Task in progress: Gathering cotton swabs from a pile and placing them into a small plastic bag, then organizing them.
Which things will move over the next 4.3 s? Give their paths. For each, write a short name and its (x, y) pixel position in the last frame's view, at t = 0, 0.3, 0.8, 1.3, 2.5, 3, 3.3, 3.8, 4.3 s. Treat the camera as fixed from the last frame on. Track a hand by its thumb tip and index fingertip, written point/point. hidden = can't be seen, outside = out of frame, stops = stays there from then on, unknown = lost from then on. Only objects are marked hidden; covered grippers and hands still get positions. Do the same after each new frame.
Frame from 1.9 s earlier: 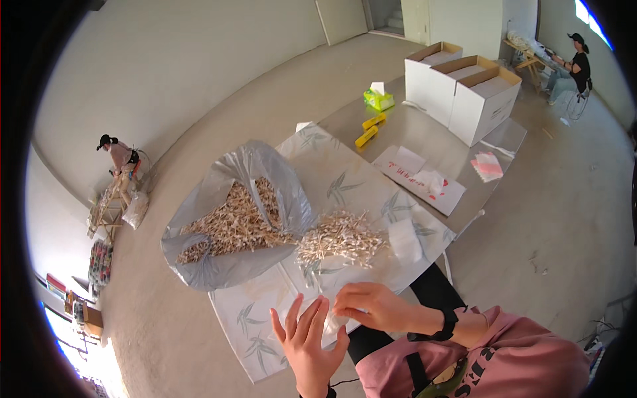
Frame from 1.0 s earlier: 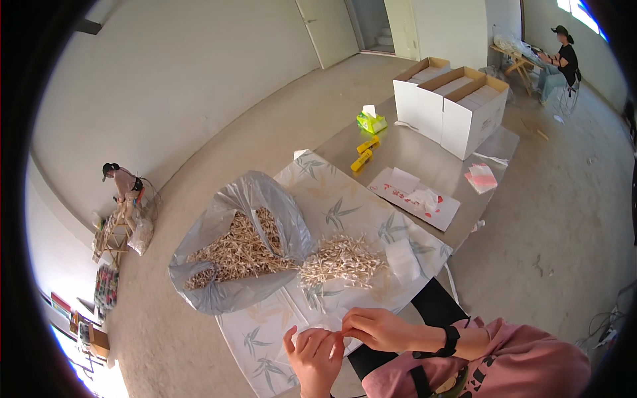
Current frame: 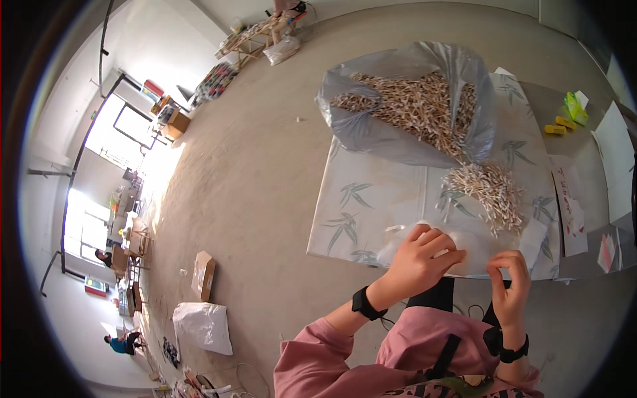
large clear plastic bag: (453, 247) (456, 241) (456, 237) (457, 245) (593, 179) (585, 193) stops
small clear plastic bag: hidden hidden hidden hidden hidden (529, 240) (528, 248) (537, 249) (476, 275)
left hand: (453, 261)/(463, 252) (460, 261)/(467, 252) (451, 266)/(455, 263) (420, 251)/(424, 251) (426, 325)/(427, 322) (457, 307)/(458, 303) (482, 290)/(486, 283) (471, 279)/(469, 254) (462, 280)/(462, 279)
right hand: (490, 266)/(494, 265) (485, 265)/(487, 260) (473, 271)/(475, 267) (475, 269)/(479, 266) (604, 208)/(605, 206) (528, 254)/(545, 244) (537, 253)/(543, 252) (544, 254)/(545, 255) (490, 276)/(491, 271)

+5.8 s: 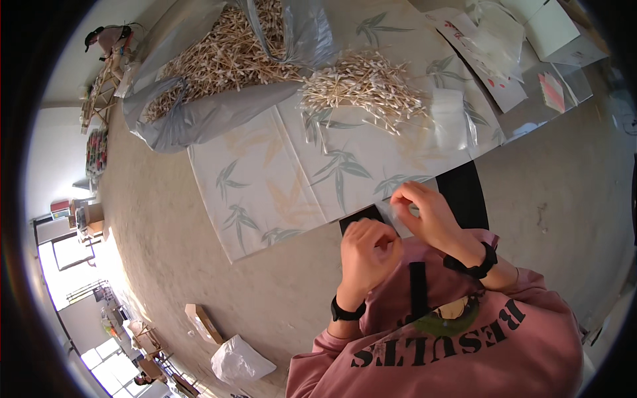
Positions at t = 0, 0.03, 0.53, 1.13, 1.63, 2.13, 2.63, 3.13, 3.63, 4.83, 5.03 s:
small clear plastic bag: (395, 219) (396, 218) (387, 229) (374, 223) (341, 209) (339, 175) (327, 168) (297, 168) (303, 164) stops
small bunch of cotton swabs: hidden hidden hidden hidden hidden hidden (393, 112) (373, 146) (375, 155) (367, 150) (372, 148)
left hand: (396, 241)/(386, 229) (398, 241)/(386, 222) (393, 232)/(385, 199) (383, 231)/(376, 205) (352, 208)/(350, 172) (359, 184)/(348, 158) (343, 182)/(334, 159) (323, 185)/(322, 176) (370, 171)/(361, 149) (375, 182)/(371, 163) (375, 183)/(370, 166)
right hand: (398, 210)/(399, 203) (397, 210)/(398, 202) (388, 223)/(387, 212) (386, 240)/(380, 231) (354, 215)/(350, 208) (361, 186)/(358, 179) (397, 119)/(403, 95) (389, 162)/(384, 155) (398, 166)/(387, 144) (386, 135)/(376, 134) (394, 131)/(389, 129)

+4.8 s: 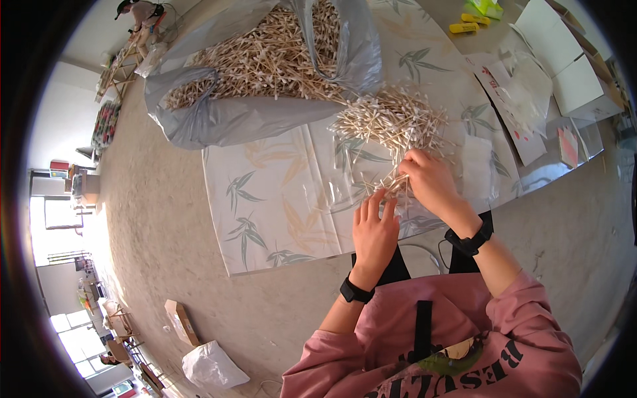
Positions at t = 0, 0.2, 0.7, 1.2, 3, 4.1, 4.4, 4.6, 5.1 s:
small bunch of cotton swabs: (392, 185) (398, 185) (407, 185) (404, 189) (399, 189) (403, 177) (401, 189) (402, 196) (400, 202)
left hand: (395, 219)/(395, 199) (394, 219)/(393, 202) (393, 218)/(393, 203) (393, 217)/(390, 202) (392, 214)/(390, 200) (395, 204)/(395, 193) (392, 210)/(396, 200) (392, 210)/(396, 201) (380, 216)/(379, 208)
right hand: (414, 173)/(405, 171) (422, 171)/(418, 168) (448, 157)/(441, 150) (458, 154)/(450, 141) (466, 263)/(460, 253) (427, 200)/(419, 196) (427, 174)/(419, 163) (420, 201)/(404, 186) (422, 201)/(414, 190)

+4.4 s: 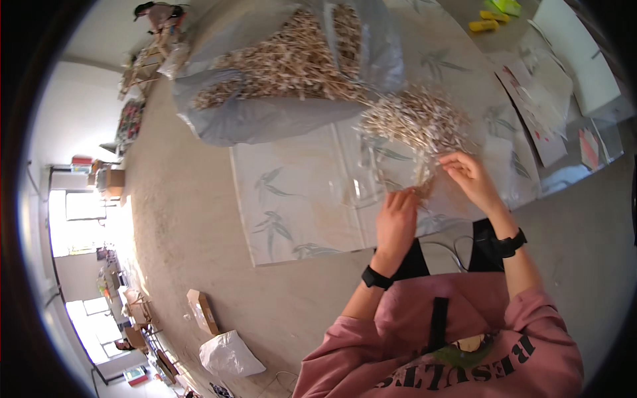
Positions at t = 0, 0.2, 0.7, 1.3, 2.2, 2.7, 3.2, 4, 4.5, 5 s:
small bunch of cotton swabs: (424, 187) (424, 194) (422, 200) (419, 200) (427, 199) (415, 204) (400, 216) (407, 206) (417, 213) (416, 194)
left hand: (415, 207)/(418, 198) (415, 207)/(418, 199) (403, 213)/(402, 205) (403, 209)/(402, 200) (417, 209)/(416, 203) (395, 217)/(396, 213) (383, 227)/(384, 224) (409, 220)/(412, 215) (406, 220)/(407, 213) (406, 202)/(409, 196)
right hand: (449, 173)/(441, 162) (442, 200)/(426, 185) (444, 200)/(436, 189) (445, 197)/(438, 189) (443, 199)/(440, 189) (459, 185)/(460, 185) (464, 181)/(463, 180) (408, 198)/(393, 194) (428, 205)/(416, 199) (431, 189)/(415, 175)

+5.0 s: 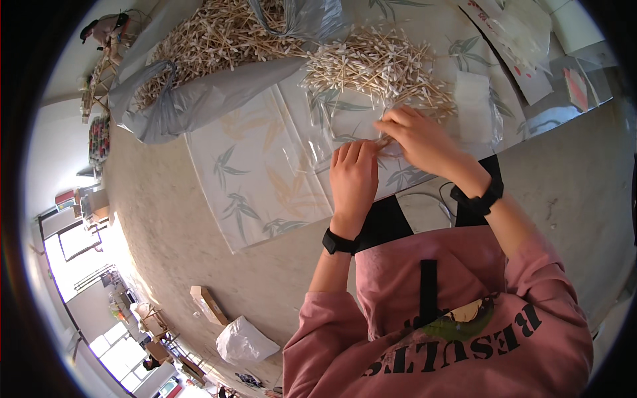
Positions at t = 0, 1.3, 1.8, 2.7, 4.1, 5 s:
small bunch of cotton swabs: (385, 146) hidden hidden hidden (395, 132) (371, 139)
left hand: (375, 156)/(377, 149) (424, 141)/(373, 120) (422, 142)/(374, 118) (423, 101)/(379, 88) (412, 144)/(362, 116) (351, 182)/(344, 171)
right hand: (403, 137)/(381, 124) (447, 120)/(444, 113) (441, 132)/(441, 129) (461, 98)/(459, 94) (433, 120)/(431, 113) (427, 151)/(424, 142)

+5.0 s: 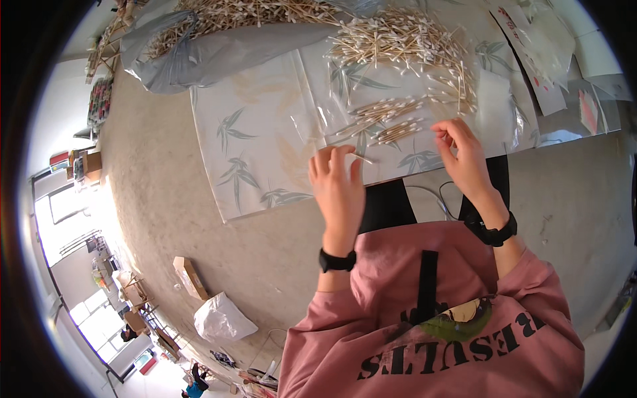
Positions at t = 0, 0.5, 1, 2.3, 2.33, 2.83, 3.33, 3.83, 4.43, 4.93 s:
small bunch of cotton swabs: (384, 120) (384, 120) (384, 120) (403, 127) (404, 126) (398, 128) (397, 128) (403, 130) (383, 133) (380, 130)
single cotton swab: (362, 157) (366, 154) (407, 166) (423, 116) (424, 116) (524, 86) hidden hidden hidden hidden
left hand: (359, 160)/(354, 147) (366, 162)/(360, 158) (402, 167)/(399, 157) (426, 141)/(384, 104) (427, 141)/(385, 104) (429, 148)/(387, 108) (424, 158)/(382, 116) (422, 144)/(384, 107) (372, 187)/(367, 174) (343, 150)/(343, 141)
right hand: (440, 140)/(438, 130) (406, 171)/(404, 159) (415, 169)/(412, 163) (421, 119)/(429, 117) (421, 120)/(429, 119) (517, 78)/(520, 81) (466, 105)/(466, 88) (422, 131)/(417, 118) (398, 119)/(400, 117) (400, 120)/(399, 117)

